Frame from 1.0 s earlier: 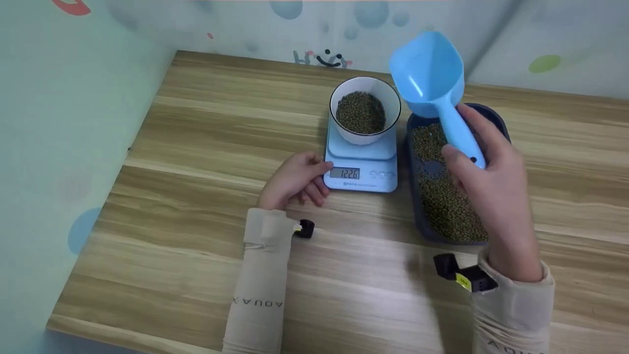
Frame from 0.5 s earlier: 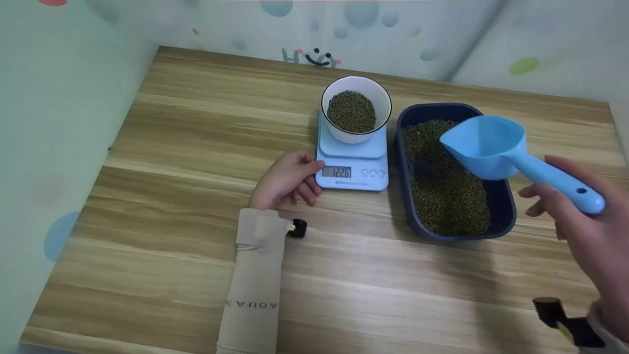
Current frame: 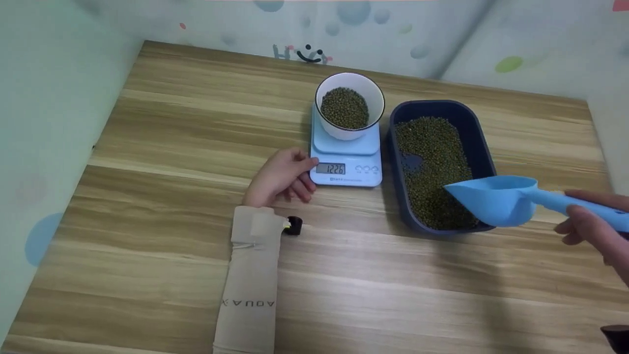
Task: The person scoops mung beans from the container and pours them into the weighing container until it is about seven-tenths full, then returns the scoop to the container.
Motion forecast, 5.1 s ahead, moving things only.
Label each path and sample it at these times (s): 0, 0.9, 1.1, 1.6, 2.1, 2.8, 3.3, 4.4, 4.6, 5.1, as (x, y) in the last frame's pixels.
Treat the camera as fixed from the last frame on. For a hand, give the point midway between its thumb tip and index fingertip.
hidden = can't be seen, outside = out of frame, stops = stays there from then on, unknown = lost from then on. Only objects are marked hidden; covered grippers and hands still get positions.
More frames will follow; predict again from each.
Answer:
light blue plastic scoop: (511, 200) (464, 168) (455, 158) (434, 149) (431, 149) (429, 149) (432, 150) (447, 139) (456, 135) (450, 127)
right hand: (565, 194) (501, 181) (497, 172) (462, 170) (454, 179) (439, 183) (443, 183) (454, 180) (463, 180) (468, 165)

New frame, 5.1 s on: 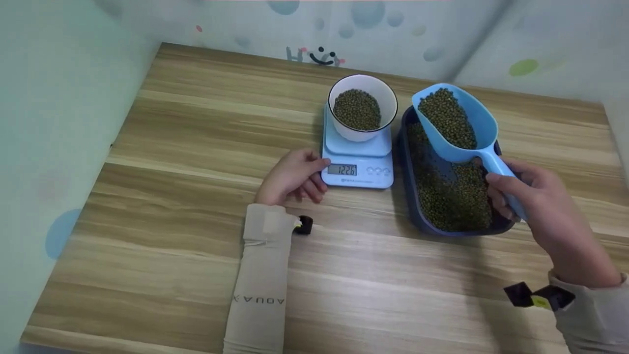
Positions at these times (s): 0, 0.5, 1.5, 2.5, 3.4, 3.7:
light blue plastic scoop: (464, 130) (437, 105) (428, 102) (427, 94) (427, 81) (422, 80)
right hand: (482, 168) (461, 138) (450, 130) (449, 125) (449, 105) (443, 101)

